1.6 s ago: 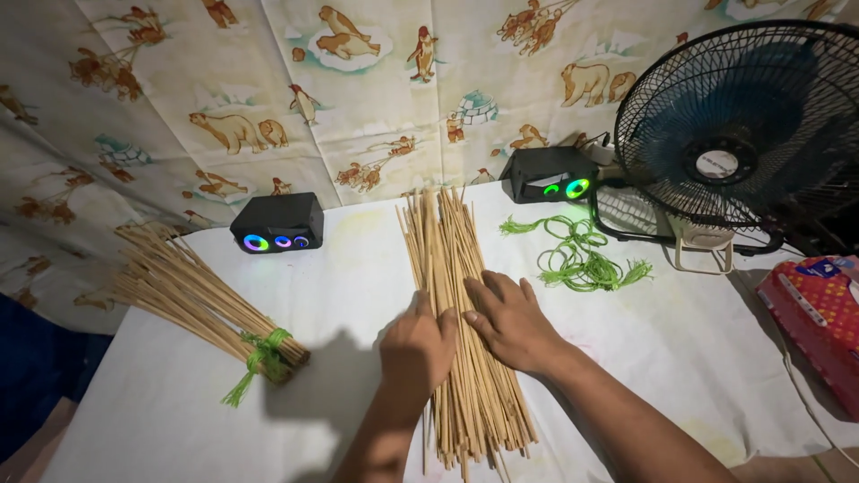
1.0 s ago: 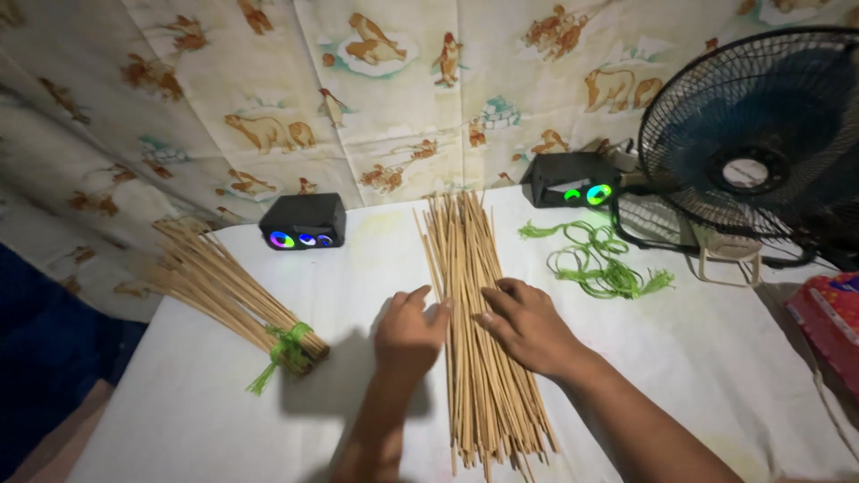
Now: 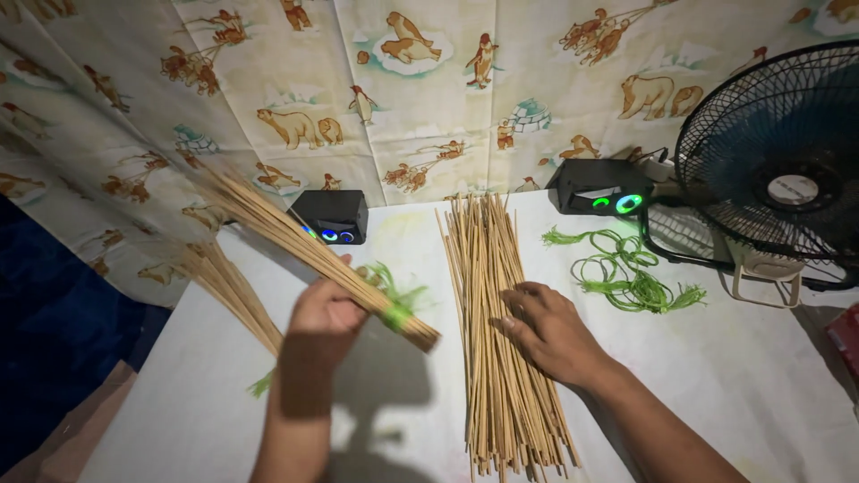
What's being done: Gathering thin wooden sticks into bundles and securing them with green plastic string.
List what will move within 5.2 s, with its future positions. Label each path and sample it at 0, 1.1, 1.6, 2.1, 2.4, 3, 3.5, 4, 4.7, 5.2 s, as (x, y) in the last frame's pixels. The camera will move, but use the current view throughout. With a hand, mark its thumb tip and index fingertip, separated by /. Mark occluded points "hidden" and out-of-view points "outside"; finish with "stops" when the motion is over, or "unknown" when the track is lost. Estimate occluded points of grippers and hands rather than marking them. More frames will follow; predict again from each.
bundle of thin wooden sticks: (311, 252) (350, 217) (353, 220) (302, 250) (330, 237) (398, 261) (309, 252) (357, 247) (350, 246) (355, 259)
green plastic string: (395, 309) (489, 333) (472, 358) (462, 338) (477, 345) (512, 364) (481, 330) (518, 335) (517, 330) (545, 334)
left hand: (350, 289)/(354, 261) (453, 280)/(450, 269) (448, 284)/(454, 266) (406, 271)/(407, 255) (424, 272)/(423, 268) (459, 282)/(460, 267) (408, 275)/(406, 262) (444, 284)/(446, 274) (447, 279)/(469, 280) (428, 274)/(441, 281)
right hand: (504, 316)/(504, 293) (486, 372)/(474, 345) (486, 360)/(474, 338) (481, 383)/(475, 387) (499, 343)/(491, 329) (540, 321)/(510, 340) (547, 316)/(519, 299) (503, 346)/(496, 318) (500, 350)/(496, 320) (518, 346)/(511, 340)

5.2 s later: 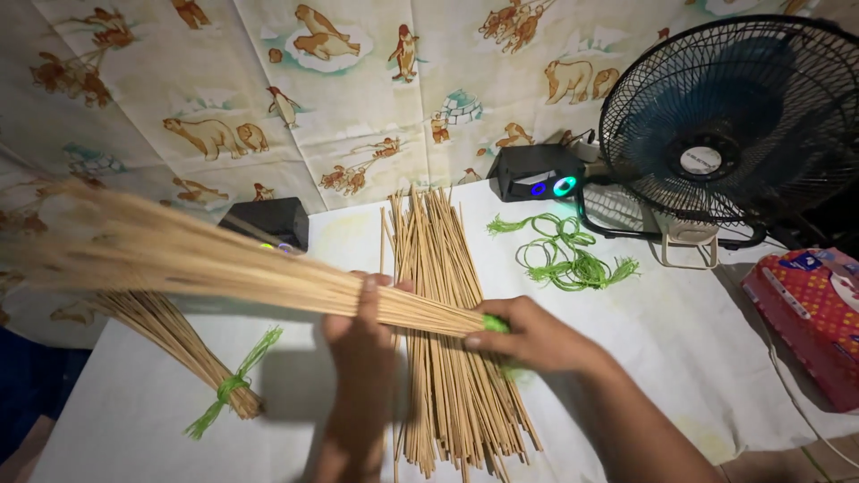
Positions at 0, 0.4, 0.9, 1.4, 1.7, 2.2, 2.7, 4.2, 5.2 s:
bundle of thin wooden sticks: (275, 278) (336, 271) (410, 271) (373, 305) (363, 321) (375, 329) (393, 330) hidden hidden
bundle of thin wooden sticks: (177, 342) (177, 342) (177, 342) (177, 342) (177, 342) (177, 342) (177, 342) (254, 228) (279, 216)
green plastic string: (495, 326) (592, 263) (606, 268) (606, 268) (606, 268) (606, 268) (606, 268) hidden hidden
green plastic string: (232, 385) (232, 385) (232, 385) (232, 385) (232, 385) (232, 385) (232, 385) (389, 360) (438, 324)
left hand: (371, 281)/(386, 286) (394, 286)/(399, 289) (442, 311)/(441, 296) (380, 345)/(359, 299) (373, 364)/(342, 316) (388, 335)/(362, 298) (406, 321)/(372, 299) (347, 269)/(337, 258) (426, 304)/(422, 292)
right hand: (471, 341)/(465, 336) (575, 255)/(595, 215) (473, 311)/(467, 280) (469, 312)/(467, 281) (468, 313)/(467, 280) (468, 315)/(468, 280) (460, 313)/(465, 287) (465, 318)/(460, 279) (456, 325)/(453, 331)

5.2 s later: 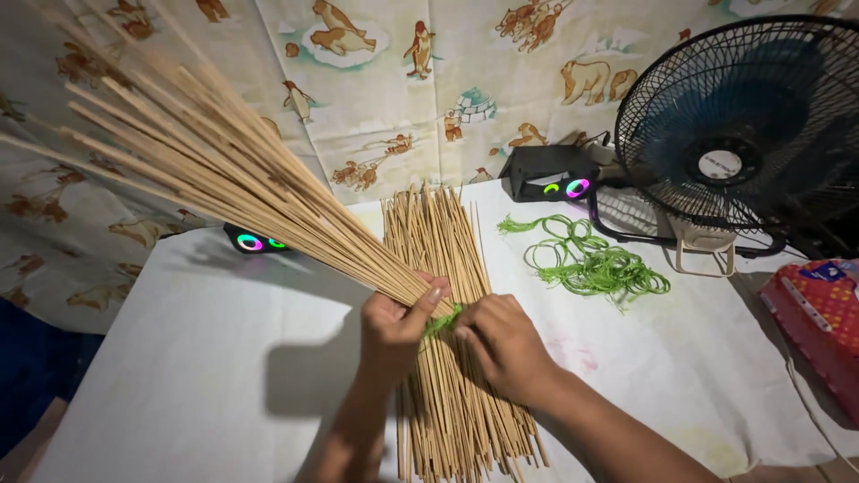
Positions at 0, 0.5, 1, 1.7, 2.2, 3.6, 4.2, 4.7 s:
bundle of thin wooden sticks: (289, 208) (297, 221) (326, 215) (309, 247) (332, 257) (285, 251) (225, 270) (290, 237)
green plastic string: (443, 322) (455, 329) (455, 338) (473, 340) (469, 349) (482, 337) (512, 344) (546, 310)
left hand: (432, 302)/(429, 290) (448, 291)/(443, 285) (448, 298)/(444, 295) (421, 288)/(419, 276) (428, 303)/(430, 286) (429, 289)/(429, 282) (340, 269)/(342, 264) (408, 272)/(420, 268)
right hand: (461, 324)/(458, 330) (473, 313)/(472, 318) (469, 324)/(466, 327) (493, 292)/(476, 273) (455, 328)/(449, 340) (463, 355)/(442, 319) (542, 311)/(534, 302) (538, 287)/(540, 252)

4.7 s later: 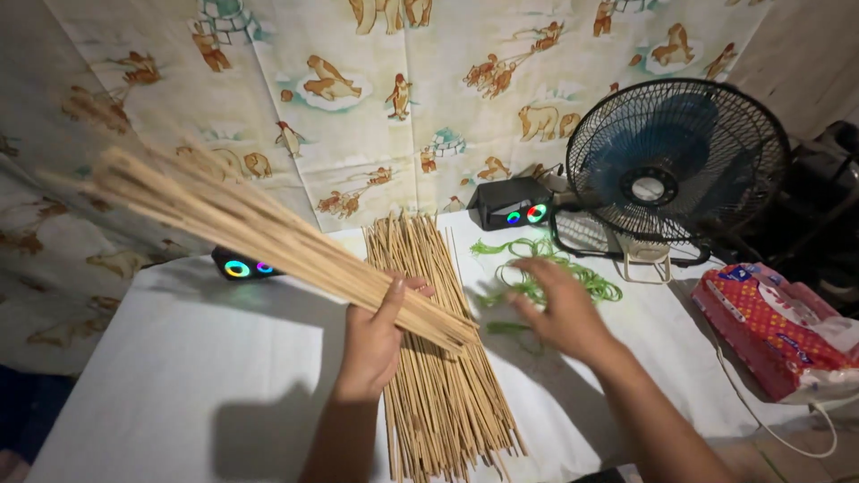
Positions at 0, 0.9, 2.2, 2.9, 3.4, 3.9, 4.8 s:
bundle of thin wooden sticks: (295, 255) (355, 358) (370, 358) hidden hidden hidden hidden
green plastic string: (517, 315) (490, 319) (492, 320) (502, 307) (502, 307) (503, 305) (506, 301)
left hand: (397, 285)/(407, 281) (374, 372)/(371, 363) (387, 351)/(357, 317) (415, 320)/(389, 299) (418, 324)/(399, 298) (433, 324)/(407, 300) (432, 326)/(406, 302)
right hand: (509, 296)/(509, 267) (491, 324)/(492, 300) (488, 323)/(490, 301) (426, 357)/(425, 325) (445, 334)/(438, 307) (465, 308)/(475, 282) (517, 319)/(518, 282)

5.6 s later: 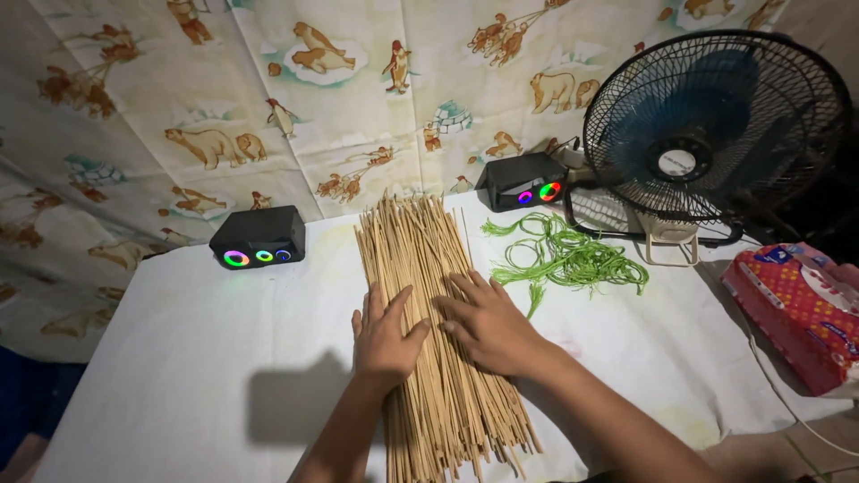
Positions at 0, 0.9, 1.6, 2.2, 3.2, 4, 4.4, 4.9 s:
green plastic string: (526, 284) (526, 284) (515, 267) (530, 298) stops
left hand: (431, 318)/(410, 289) (432, 318)/(413, 289) (428, 314)/(411, 292) (417, 311)/(411, 292) (381, 306)/(365, 284) (382, 326)/(357, 301) (405, 336)/(364, 296) (381, 340)/(347, 302)
right hand: (448, 324)/(439, 300) (458, 326)/(445, 306) (483, 296)/(484, 285) (436, 333)/(427, 303) (443, 333)/(428, 314) (421, 375)/(414, 337) stops

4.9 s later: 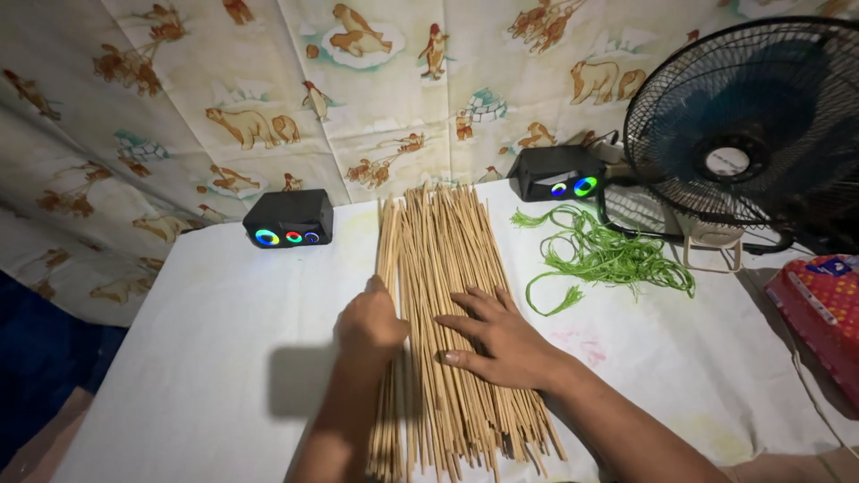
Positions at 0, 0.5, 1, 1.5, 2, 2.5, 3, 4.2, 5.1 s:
handful of thin wooden sticks: (387, 329) (387, 319) (375, 310) (388, 311) (389, 304) (403, 304) (380, 283) (315, 169) (340, 166)
left hand: (401, 324)/(370, 284) (387, 303)/(388, 297) (384, 288)/(376, 287) (409, 294)/(399, 297) (403, 273)/(395, 279) (416, 290)/(391, 279) (404, 260)/(396, 251) (375, 246)/(374, 242) (384, 261)/(387, 253)
right hand: (441, 359)/(436, 321) (443, 357)/(439, 321) (446, 355)/(442, 320) (445, 354)/(442, 320) (445, 351)/(442, 319) (444, 350)/(441, 318) (445, 348)/(443, 318) (443, 349)/(438, 316) (475, 308)/(485, 282)

